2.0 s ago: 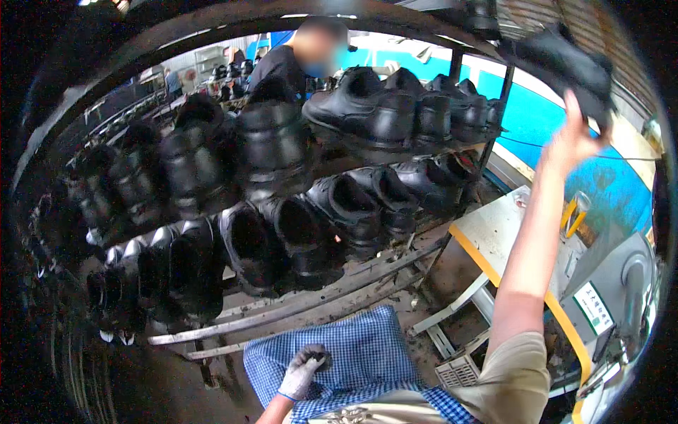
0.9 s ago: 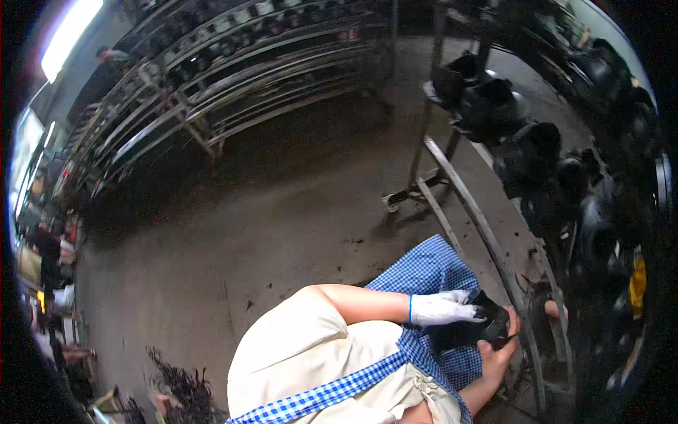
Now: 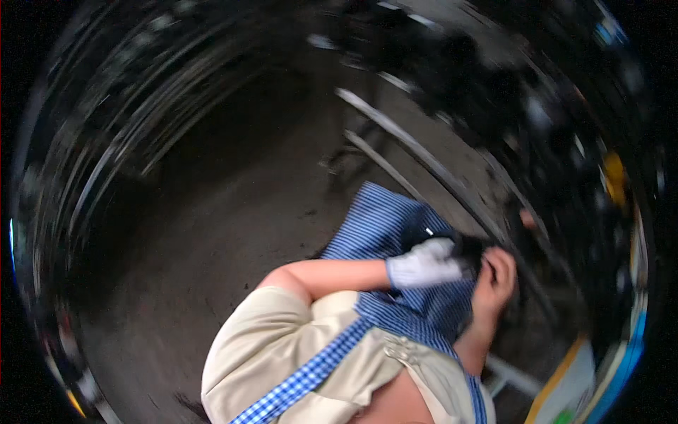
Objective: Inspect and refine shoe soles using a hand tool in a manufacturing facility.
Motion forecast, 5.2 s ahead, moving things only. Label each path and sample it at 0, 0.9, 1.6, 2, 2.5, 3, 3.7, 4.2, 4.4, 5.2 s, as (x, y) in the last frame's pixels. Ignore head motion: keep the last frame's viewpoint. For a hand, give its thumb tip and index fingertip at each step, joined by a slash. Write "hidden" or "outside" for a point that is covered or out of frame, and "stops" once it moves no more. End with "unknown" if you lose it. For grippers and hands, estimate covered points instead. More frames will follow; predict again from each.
black leather shoe: (458, 254) (475, 288) (478, 269) (451, 268) (451, 274) (444, 284) (439, 285) (444, 242) (442, 249) (493, 298)
metal trimming knife: hidden (499, 347) hidden hidden hidden (466, 303) (482, 312) (505, 338) (512, 346) (536, 374)
left hand: (463, 271)/(469, 261) (459, 306)/(467, 300) (438, 325)/(460, 312) (448, 222)/(461, 194) (467, 271)/(486, 241) (467, 295)/(485, 272) (458, 291)/(476, 268) (425, 161)/(442, 172) (421, 163)/(442, 173) (453, 204)/(464, 211)
right hand: (485, 262)/(488, 256) (484, 329)/(480, 325) (472, 318)/(473, 295) (447, 332)/(447, 317) (486, 297)/(496, 286) (491, 297)/(492, 296) (476, 305)/(484, 305) (425, 313)/(472, 296) (427, 320)/(468, 298) (492, 363)/(516, 343)

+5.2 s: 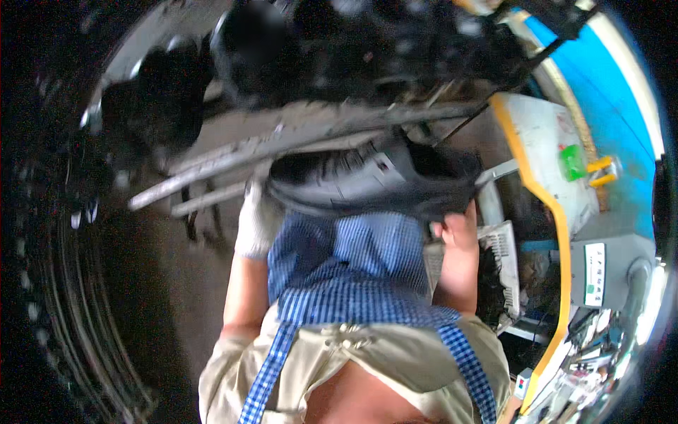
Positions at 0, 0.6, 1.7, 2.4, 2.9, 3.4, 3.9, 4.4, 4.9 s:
black leather shoe: hidden hidden hidden (349, 199) (314, 196) (317, 202) (304, 196) (310, 190) (288, 234)
metal trimming knife: (494, 174) hidden hidden (414, 193) (379, 207) hidden hidden hidden hidden
left hand: (255, 177)/(273, 164) (281, 196)/(287, 189) (296, 208)/(299, 199) (314, 211)/(313, 187) (335, 222)/(343, 202) (332, 225)/(337, 205) (335, 250)/(332, 235) (258, 224)/(235, 195) (279, 216)/(262, 170)

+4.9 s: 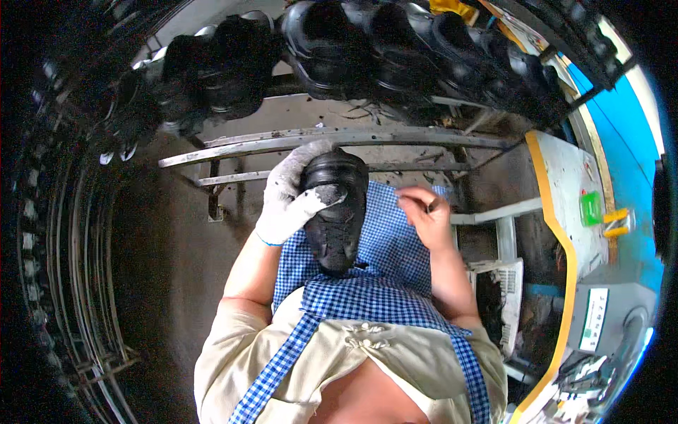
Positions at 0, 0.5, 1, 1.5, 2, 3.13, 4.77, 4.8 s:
black leather shoe: (336, 210) (344, 237) (344, 244) (340, 202) (350, 214) (349, 214) hidden hidden
metal trimming knife: hidden (383, 242) (377, 242) (376, 211) (374, 172) (390, 161) hidden hidden
left hand: (332, 191)/(322, 145) (368, 229)/(373, 188) (384, 233)/(387, 203) (341, 173)/(337, 138) (356, 192)/(352, 152) (353, 195)/(351, 155) (354, 212)/(365, 197) (352, 213)/(365, 199)
right hand: (399, 203)/(396, 194) (399, 222)/(384, 202) (395, 219)/(397, 207) (400, 200)/(402, 180) (404, 190)/(385, 174) (419, 184)/(405, 167) unknown

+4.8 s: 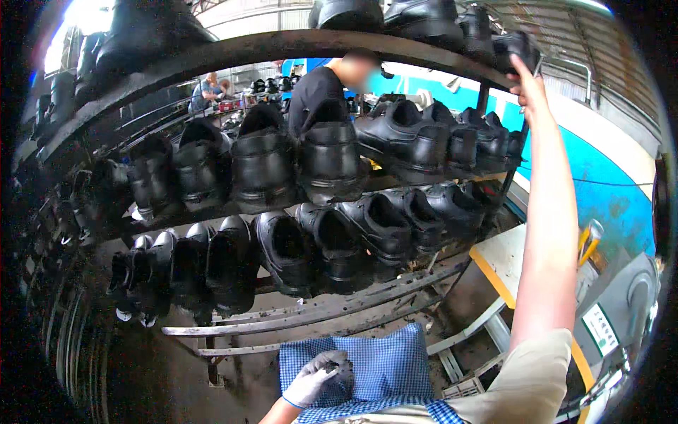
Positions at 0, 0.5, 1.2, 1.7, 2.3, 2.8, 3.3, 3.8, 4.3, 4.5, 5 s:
black leather shoe: (476, 33) (476, 30) (544, 220) (355, 356) (351, 351) (334, 336) (338, 336) (340, 338) (338, 337) (339, 335) (343, 333)
metal trimming knife: (538, 66) hidden hidden hidden hidden (364, 358) (361, 355) (359, 354) (361, 350) (360, 349) (382, 338)
left hand: (335, 371)/(343, 359) (335, 364)/(344, 356) (335, 367)/(342, 356) (346, 365)/(347, 358) (335, 347)/(338, 339) (350, 351)/(352, 337) (362, 350)/(357, 342) (360, 349)/(352, 343) (356, 347)/(347, 342) (357, 346)/(349, 340) (353, 344)/(356, 332)
right hand: (510, 58)/(513, 64) (460, 41)/(495, 39) (603, 286)/(603, 253) (363, 372)/(375, 336) (364, 364)/(366, 321) (370, 346)/(363, 337) (377, 342)/(373, 334) (375, 343)/(368, 333) (372, 342)/(370, 332) (373, 340)/(372, 332) (365, 338)/(367, 331)

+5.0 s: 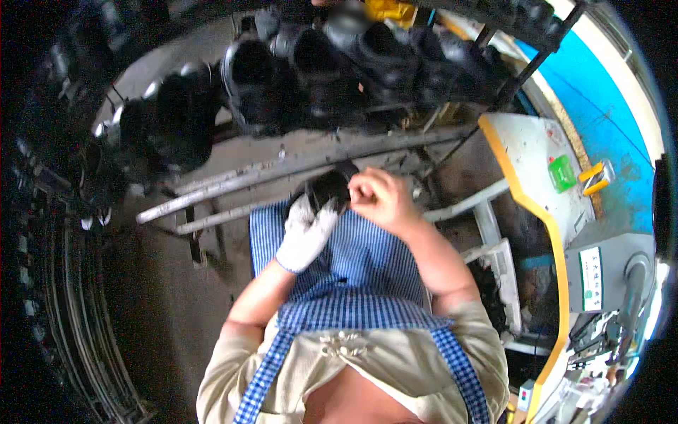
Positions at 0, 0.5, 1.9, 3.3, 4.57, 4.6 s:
black leather shoe: (326, 191) (321, 201) (310, 249) (323, 262) stops
metal trimming knife: (373, 201) (400, 190) (326, 209) (346, 242) (357, 253) (358, 252)
left hand: (337, 205)/(341, 190) (342, 238)/(338, 219) (311, 230)/(302, 190) (339, 243)/(345, 207) (350, 251)/(352, 210) (350, 251)/(354, 210)
right hand: (353, 199)/(355, 190) (374, 210)/(366, 206) (361, 221)/(334, 208) (368, 224)/(365, 219) (382, 235)/(377, 229) (382, 234)/(379, 228)

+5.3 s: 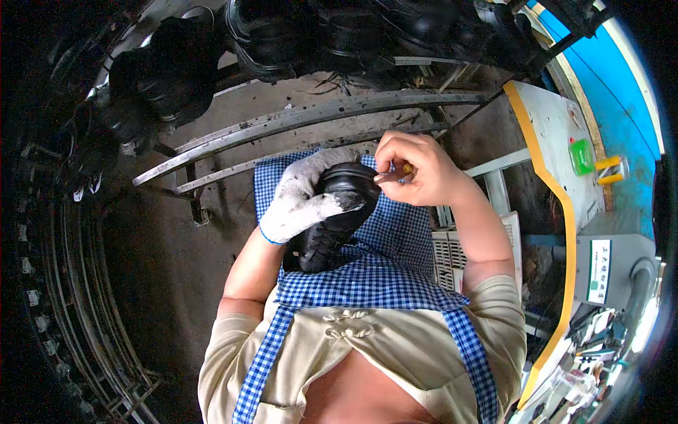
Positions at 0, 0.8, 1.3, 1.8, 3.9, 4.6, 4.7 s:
black leather shoe: (337, 216) (322, 216) (334, 222) (338, 224) (435, 140) hidden hidden
metal trimming knife: (395, 174) (354, 177) (366, 219) (367, 218) hidden hidden hidden
left hand: (355, 206)/(352, 166) (335, 203)/(325, 156) (363, 211)/(363, 169) (363, 210)/(364, 174) (275, 166)/(288, 154) (300, 172)/(303, 161) (299, 174)/(302, 161)
right hand: (383, 185)/(387, 173) (379, 191)/(361, 166) (383, 193)/(386, 187) (387, 197)/(390, 186) (517, 182)/(508, 151) unknown

